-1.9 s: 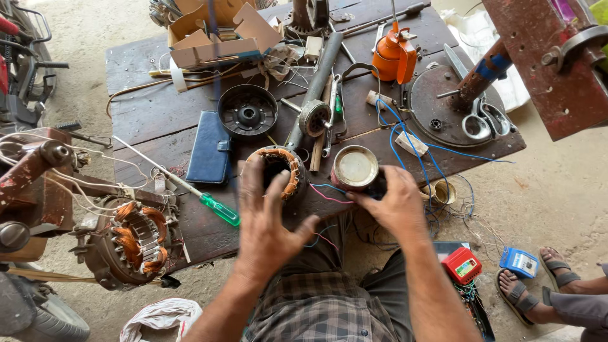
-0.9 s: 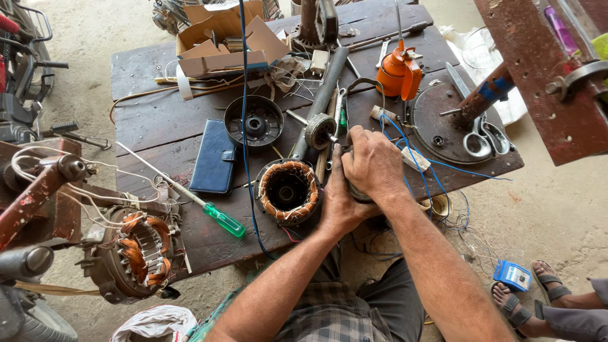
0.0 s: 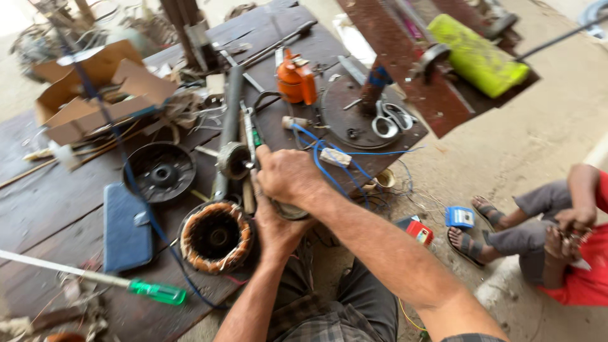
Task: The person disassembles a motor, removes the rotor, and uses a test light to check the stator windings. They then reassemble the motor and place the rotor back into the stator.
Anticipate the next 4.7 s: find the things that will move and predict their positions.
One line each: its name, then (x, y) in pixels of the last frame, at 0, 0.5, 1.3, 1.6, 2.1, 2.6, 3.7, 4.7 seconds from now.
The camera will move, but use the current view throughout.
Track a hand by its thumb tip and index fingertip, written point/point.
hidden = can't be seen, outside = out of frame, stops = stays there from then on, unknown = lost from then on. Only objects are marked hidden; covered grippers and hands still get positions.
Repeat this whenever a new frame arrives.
small pink tin can: (291, 211) (274, 219) (295, 202) (301, 203) (305, 207) (302, 208) (293, 198) (303, 204)
round metal tin lid: (290, 206) (291, 185) (292, 150) stops
left hand: (320, 209)/(269, 174) (318, 211)/(271, 180) (321, 213)/(278, 177) (319, 212)/(277, 184) (319, 215)/(290, 188) (317, 216)/(291, 185) (276, 206)/(277, 200) (296, 258)/(293, 252)
right hand: (259, 169)/(268, 159) (235, 172)/(246, 169) (307, 203)/(297, 189) (319, 197)/(312, 187) (319, 210)/(317, 199) (312, 207)/(308, 201) (308, 189)/(302, 179) (322, 214)/(320, 176)

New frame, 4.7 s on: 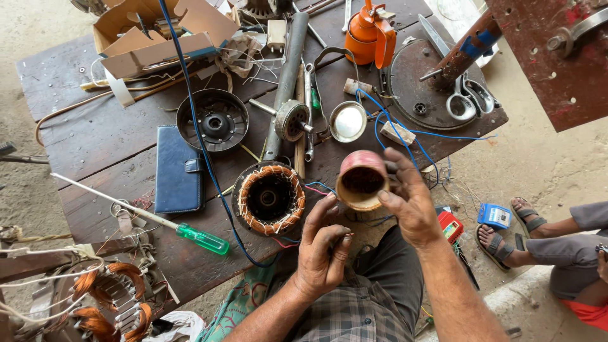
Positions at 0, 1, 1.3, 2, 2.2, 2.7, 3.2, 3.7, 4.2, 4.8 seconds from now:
small pink tin can: (362, 181) (356, 175) (357, 177) (351, 174) (350, 173) (352, 172) (355, 172) (354, 178) (351, 176) (352, 181)
left hand: (350, 235)/(348, 229) (350, 218)/(351, 212) (352, 217)/(352, 212) (355, 221)/(354, 216) (357, 221)/(356, 215) (352, 211)/(352, 207) (353, 214)/(352, 209) (363, 229)/(360, 222) (358, 227)/(355, 220) (355, 233)/(352, 225)
right hand: (383, 194)/(385, 154) (359, 203)/(374, 168) (360, 204)/(382, 162) (366, 190)/(363, 169) (367, 187)/(364, 174) (370, 175)/(369, 165) (372, 174)/(368, 169) (376, 189)/(371, 177) (371, 180)/(369, 171) (381, 186)/(373, 170)

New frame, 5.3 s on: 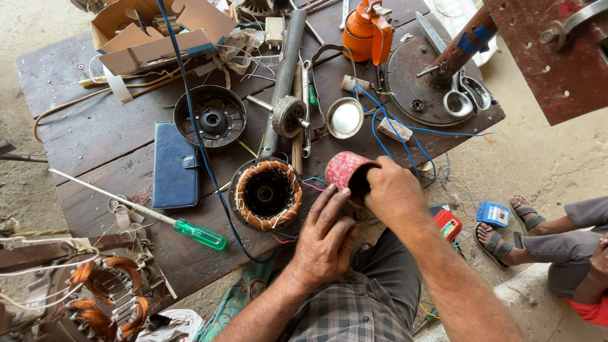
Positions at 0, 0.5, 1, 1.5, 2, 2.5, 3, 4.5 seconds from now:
left hand: (356, 229)/(352, 221) (348, 210)/(345, 205) (345, 211)/(345, 207) (344, 224)/(344, 221) (341, 230)/(341, 225) (337, 224)/(343, 222) (343, 216)/(343, 212) (337, 215)/(337, 212)
right hand: (372, 186)/(373, 181) (360, 164)/(360, 163) (363, 157)/(351, 160) (357, 159)/(349, 158) (353, 164)/(348, 160) (339, 194)/(355, 149) (340, 198)/(361, 188) (351, 205)/(357, 176)

